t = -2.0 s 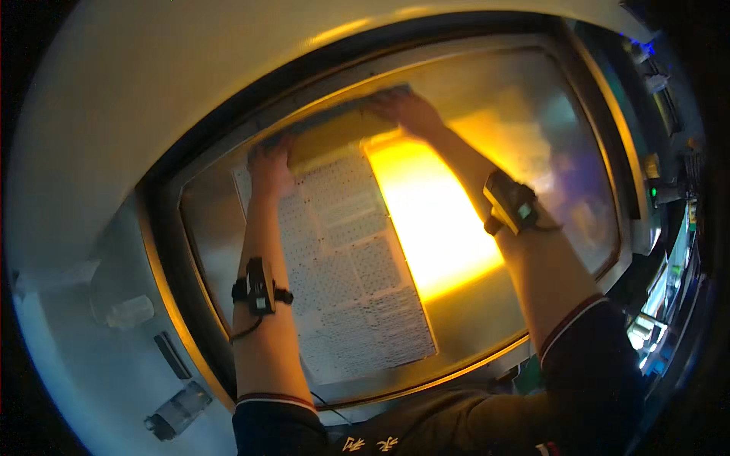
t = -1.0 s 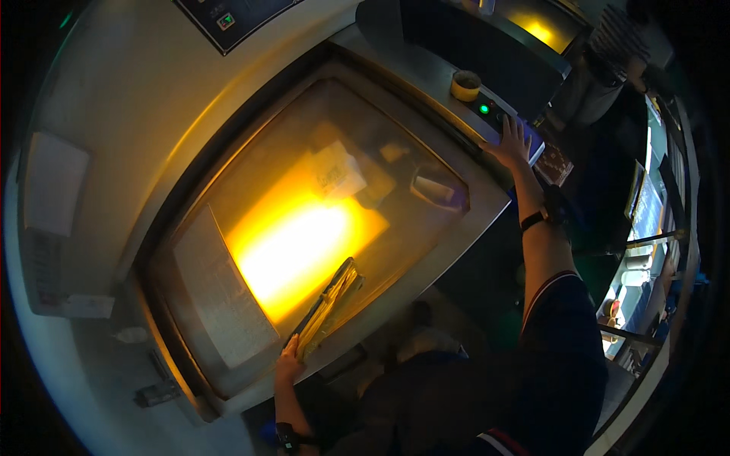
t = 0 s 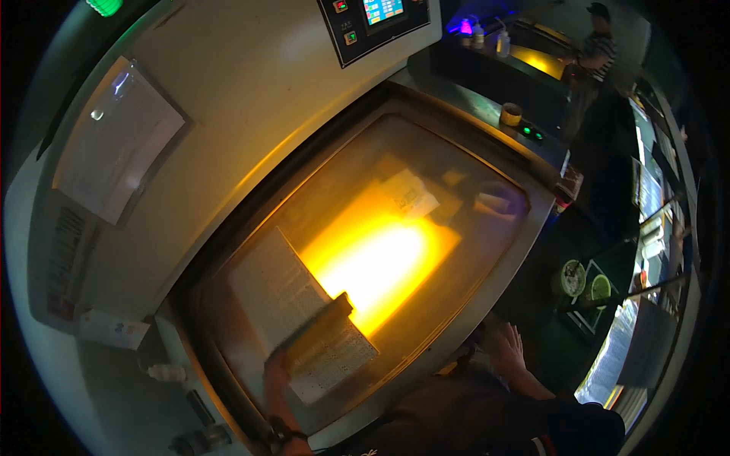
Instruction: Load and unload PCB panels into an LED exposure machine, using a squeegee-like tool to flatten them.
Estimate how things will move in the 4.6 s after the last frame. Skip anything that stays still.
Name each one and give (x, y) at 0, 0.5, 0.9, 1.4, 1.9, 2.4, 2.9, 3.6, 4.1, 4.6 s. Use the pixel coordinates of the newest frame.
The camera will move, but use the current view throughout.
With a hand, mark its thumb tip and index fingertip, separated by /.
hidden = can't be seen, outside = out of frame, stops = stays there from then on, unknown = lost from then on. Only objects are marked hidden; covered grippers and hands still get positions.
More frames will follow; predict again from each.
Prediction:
yellow squeegee block: (314, 334) (340, 263) (406, 349) (405, 348) (426, 306) (424, 316) hidden hidden hidden hidden
green striped PCB panel: hidden hidden hidden hidden hidden (268, 308) (268, 308) (268, 308) (297, 324) (281, 332)
exposure drawer with clear lid and black handle: hidden hidden hidden hidden hidden (310, 242) (332, 273) (313, 321) (316, 335) (304, 340)
left hand: (286, 366)/(283, 346) (321, 304)/(319, 280) (389, 384)/(379, 354) (410, 381)/(392, 366) (440, 416)/(426, 410) (373, 428)/(354, 409) outside (302, 370)/(272, 378) (288, 368)/(256, 371) (287, 380)/(281, 373)
right hand: (492, 357)/(499, 332) (457, 353)/(465, 326) (447, 336)/(427, 320) (443, 305)/(417, 307) (466, 280)/(444, 270) (383, 321)/(366, 306) (431, 359)/(440, 342) (399, 379)/(423, 367) (318, 389)/(295, 381) (209, 346)/(227, 323)

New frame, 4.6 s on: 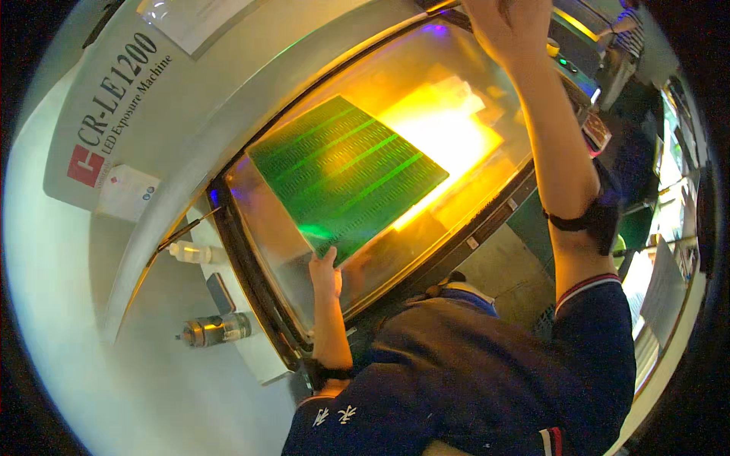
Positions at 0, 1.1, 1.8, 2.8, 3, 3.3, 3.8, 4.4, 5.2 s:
green striped PCB panel: (346, 177) (546, 434) (566, 446) stops
exposure drawer with clear lid and black handle: (371, 182) (393, 160) stops
left hand: (334, 249)/(326, 246) (378, 304)/(381, 302) (424, 392)/(422, 387) (407, 301)/(412, 300) (397, 300)/(401, 302) (373, 279)/(383, 288) (352, 270)/(365, 269) (378, 310)/(384, 300) (442, 353)/(450, 350)
right hand: outside (492, 410)/(491, 404) (458, 402)/(453, 410) (446, 278)/(432, 284) (419, 281)/(407, 286) (403, 287)/(393, 276) (376, 293)/(363, 287) (401, 323)/(403, 317) (486, 368)/(481, 360)

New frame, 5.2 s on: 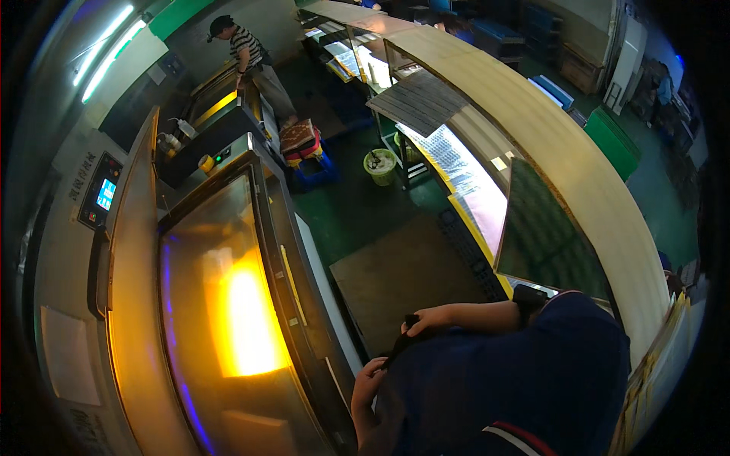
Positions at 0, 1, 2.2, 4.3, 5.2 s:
exposure drawer with clear lid and black handle: (234, 325) (234, 325) (234, 325) hidden (211, 314)
left hand: (387, 370)/(389, 362) (355, 319)/(356, 317) (296, 363)/(309, 353) (397, 392)/(392, 395) (351, 363)/(335, 386)
right hand: (407, 337)/(404, 337) (389, 352)/(390, 359) (313, 363)/(301, 362) unknown

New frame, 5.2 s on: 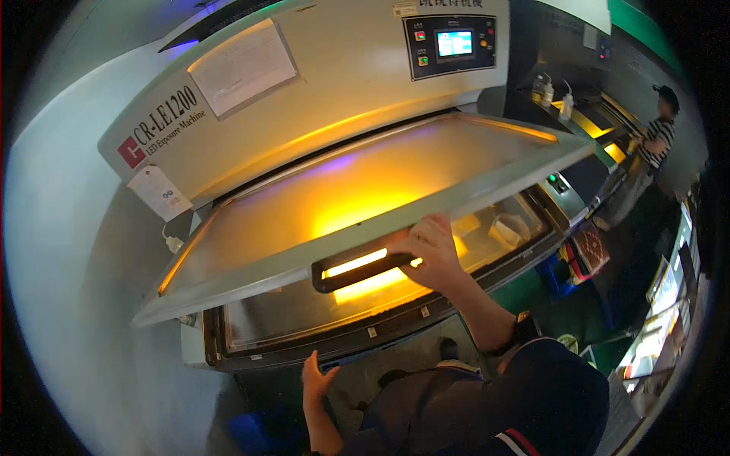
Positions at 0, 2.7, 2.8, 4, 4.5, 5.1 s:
green grid-pattern PCB panel: hidden outside outside (306, 261) (300, 243) (300, 243)
exposure drawer with clear lid and black handle: (371, 222) hidden (347, 250) (327, 249) (351, 251) (348, 245)

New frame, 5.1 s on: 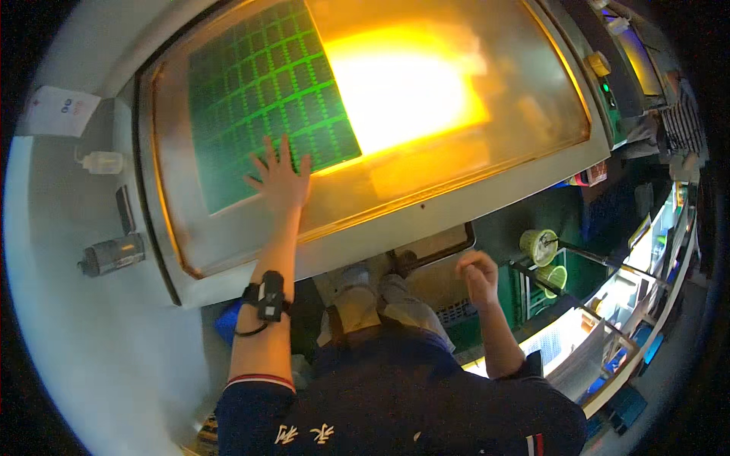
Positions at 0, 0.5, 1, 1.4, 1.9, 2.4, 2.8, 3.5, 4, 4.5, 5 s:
yellow squeegee block: hidden hidden (463, 220) (538, 277) (439, 213) (270, 184) (224, 43) (246, 127) (330, 228) (290, 39) (285, 18)
right hand: (451, 273)/(450, 260) (463, 191)/(466, 181) (468, 228)/(471, 220) (522, 318)/(523, 311) (525, 230)/(507, 213) (320, 162)/(300, 150) (275, 22)/(250, 20) (302, 113)/(279, 99) (389, 218)/(370, 199) (348, 24)/(318, 16) (341, 9)/outside

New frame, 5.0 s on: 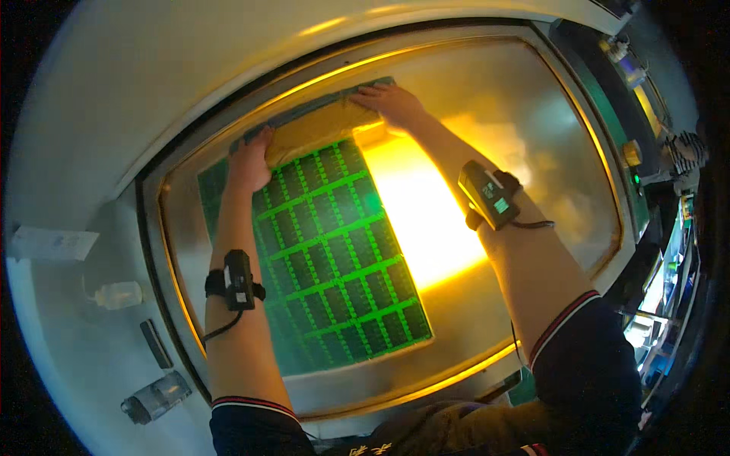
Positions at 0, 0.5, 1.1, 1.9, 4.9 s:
yellow squeegee block: (314, 123) (426, 364) (458, 318) (308, 338) hidden
left hand: (263, 162)/(272, 126) (365, 406)/(376, 370) (409, 395)/(414, 354) (259, 361)/(261, 329) (413, 360)/(425, 366)
right hand: (382, 112)/(352, 96) (474, 354)/(453, 349) (623, 194)/(636, 181) (369, 328)/(343, 311) unknown

